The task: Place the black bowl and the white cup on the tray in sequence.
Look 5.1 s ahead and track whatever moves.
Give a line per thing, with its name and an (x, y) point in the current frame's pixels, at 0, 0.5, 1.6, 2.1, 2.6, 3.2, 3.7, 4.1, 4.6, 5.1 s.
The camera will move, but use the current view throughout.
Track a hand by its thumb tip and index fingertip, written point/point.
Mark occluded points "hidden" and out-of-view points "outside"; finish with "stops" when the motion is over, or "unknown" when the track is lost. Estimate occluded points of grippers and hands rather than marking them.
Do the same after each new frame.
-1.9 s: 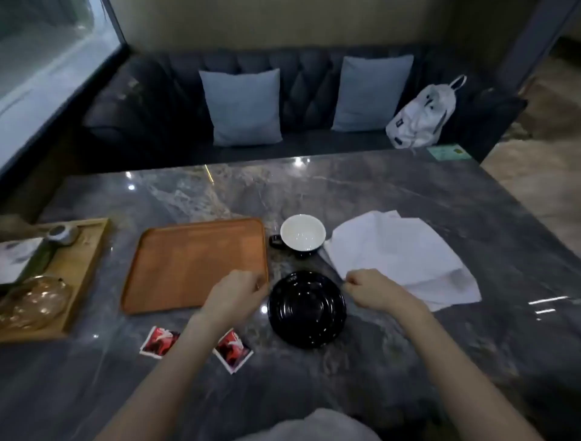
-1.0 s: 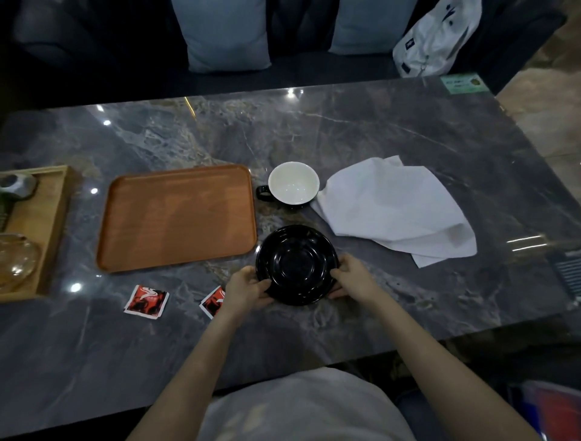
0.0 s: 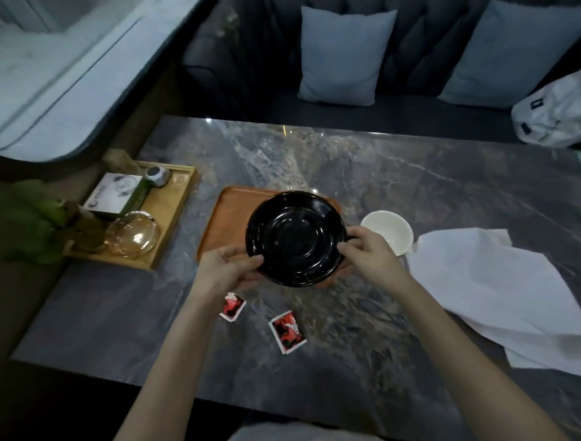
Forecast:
glossy black shallow bowl: (296, 238) (239, 223) stops
black cup with white interior: (386, 234) (386, 234) (386, 234) (386, 234) (386, 234) (384, 235) (365, 217) (290, 202) (234, 205) (235, 213)
left hand: (263, 259)/(260, 251) (211, 236)/(208, 232) (212, 235)/(200, 242) (270, 208)/(261, 214) (357, 244)/(360, 213) (344, 234)/(351, 229) (331, 225)/(333, 223) (260, 219)/(257, 212) (210, 224)/(207, 215) (214, 232)/(210, 224)
right hand: (338, 244)/(334, 237) (274, 232)/(274, 226) (269, 229)/(269, 233) (333, 217)/(334, 221) (420, 236)/(423, 216) (413, 240)/(403, 227) (393, 215)/(381, 206) (314, 193)/(305, 181) (258, 197)/(255, 192) (257, 204)/(254, 201)

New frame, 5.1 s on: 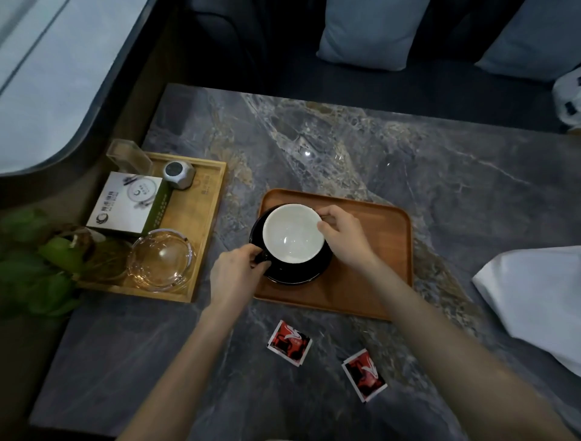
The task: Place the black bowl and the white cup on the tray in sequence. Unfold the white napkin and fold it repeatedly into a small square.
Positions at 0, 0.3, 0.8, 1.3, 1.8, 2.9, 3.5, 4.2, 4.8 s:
white cloth napkin: (542, 298) (542, 298) (542, 298) (542, 298) (542, 298) (483, 275) (475, 290) (508, 283) (455, 299)
left hand: (270, 259)/(261, 247) (267, 261)/(258, 249) (270, 258)/(261, 251) (348, 246)/(332, 243) (529, 323)/(509, 310) outside outside outside (494, 285)/(497, 285)
right hand: (321, 222)/(314, 216) (318, 223)/(311, 215) (322, 224)/(320, 206) (430, 240)/(417, 232) (552, 332)/(550, 301) outside outside outside outside/(571, 283)

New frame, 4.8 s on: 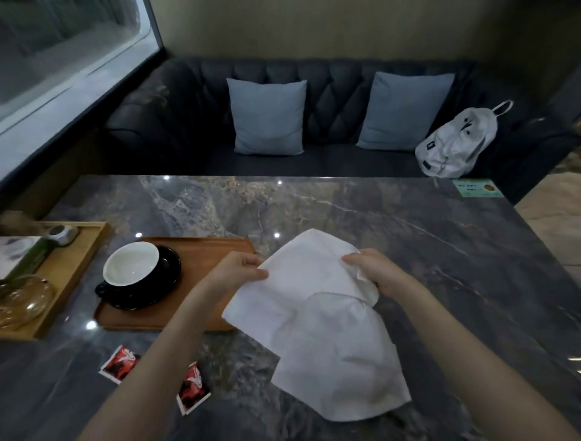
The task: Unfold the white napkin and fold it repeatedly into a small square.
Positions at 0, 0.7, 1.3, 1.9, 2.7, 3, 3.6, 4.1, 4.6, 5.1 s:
white cloth napkin: (320, 318) (313, 306) (316, 309) (319, 303) (332, 299) (335, 307) (340, 303) (351, 309) (347, 307) (343, 308)
left hand: (269, 273)/(272, 273) (304, 238)/(305, 224) (323, 284)/(310, 258) (336, 285)/(318, 261) (334, 293)/(315, 266) (350, 298)/(334, 270) (338, 333)/(334, 323) (340, 321)/(330, 295) (301, 357)/(304, 341) (300, 342)/(294, 344)
right hand: (342, 260)/(339, 267) (381, 266)/(381, 274) (376, 251)/(381, 261) (337, 270)/(341, 292) (404, 292)/(404, 294) (407, 297)/(397, 299) (406, 327)/(403, 327) (434, 350)/(434, 356) (347, 325)/(347, 308) (341, 320)/(344, 303)

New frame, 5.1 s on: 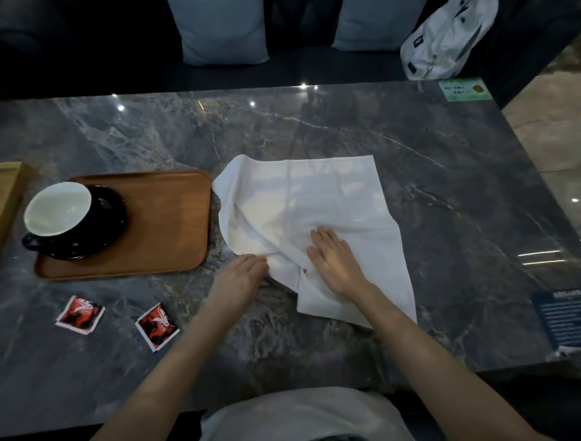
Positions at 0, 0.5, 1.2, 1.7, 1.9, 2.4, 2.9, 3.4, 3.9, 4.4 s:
white cloth napkin: (311, 235) (300, 250) (312, 248) (316, 238) (318, 237) (315, 238) (318, 239) (320, 243) (324, 270) (322, 289)
left hand: (266, 273)/(262, 275) (214, 341)/(214, 327) (284, 263)/(269, 234) (291, 250)/(278, 236) (291, 252)/(279, 241) (296, 207)/(290, 200) (310, 205)/(302, 190) (306, 183)/(301, 152) (264, 221)/(273, 215) (259, 276)/(264, 277)
right hand: (310, 247)/(313, 229) (302, 258)/(315, 230) (318, 260)/(331, 229) (259, 210)/(260, 186) (251, 213)/(257, 190) (331, 160)/(327, 149) (323, 172)/(325, 151) (320, 175)/(318, 173) (368, 240)/(356, 224) (390, 305)/(373, 289)

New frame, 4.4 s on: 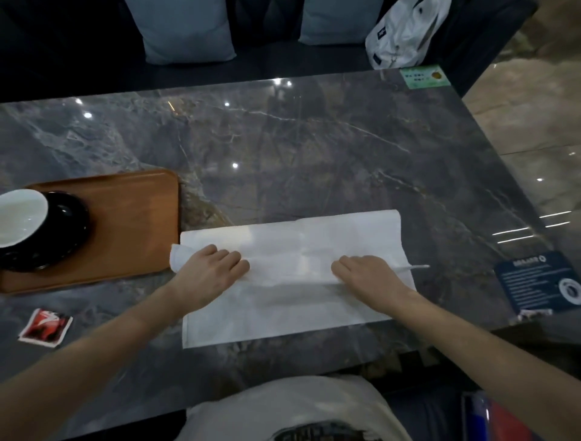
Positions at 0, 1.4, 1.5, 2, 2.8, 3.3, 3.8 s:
left hand: (231, 269)/(237, 269) (231, 332)/(235, 335) (231, 333)/(237, 335) (234, 333)/(236, 334) (186, 351)/(188, 353) (308, 303)/(307, 280) (315, 298)/(310, 267)
right hand: (364, 286)/(346, 272) (359, 313)/(353, 319) (356, 318)/(352, 319) (337, 315)/(332, 324) (294, 317)/(301, 319) (316, 287)/(309, 276) (373, 300)/(384, 273)

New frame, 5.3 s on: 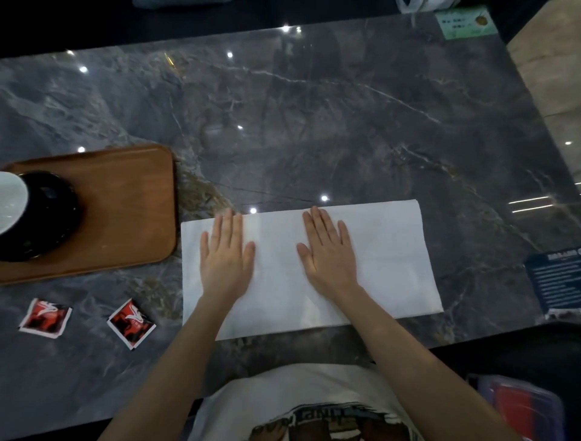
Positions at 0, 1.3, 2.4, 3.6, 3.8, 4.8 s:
white cloth napkin: (309, 269) (316, 267) (312, 268) (305, 267) (289, 273) (253, 280)
left hand: (249, 241)/(234, 213) (326, 254)/(316, 221) (326, 256)/(317, 222) (328, 254)/(325, 225) (324, 231)/(321, 210) (221, 292)/(227, 273)
right hand: (300, 242)/(308, 210) (332, 223)/(320, 204) (386, 272)/(403, 241) (404, 219)/(401, 211) (379, 217)/(371, 209) (197, 218)/(200, 221)

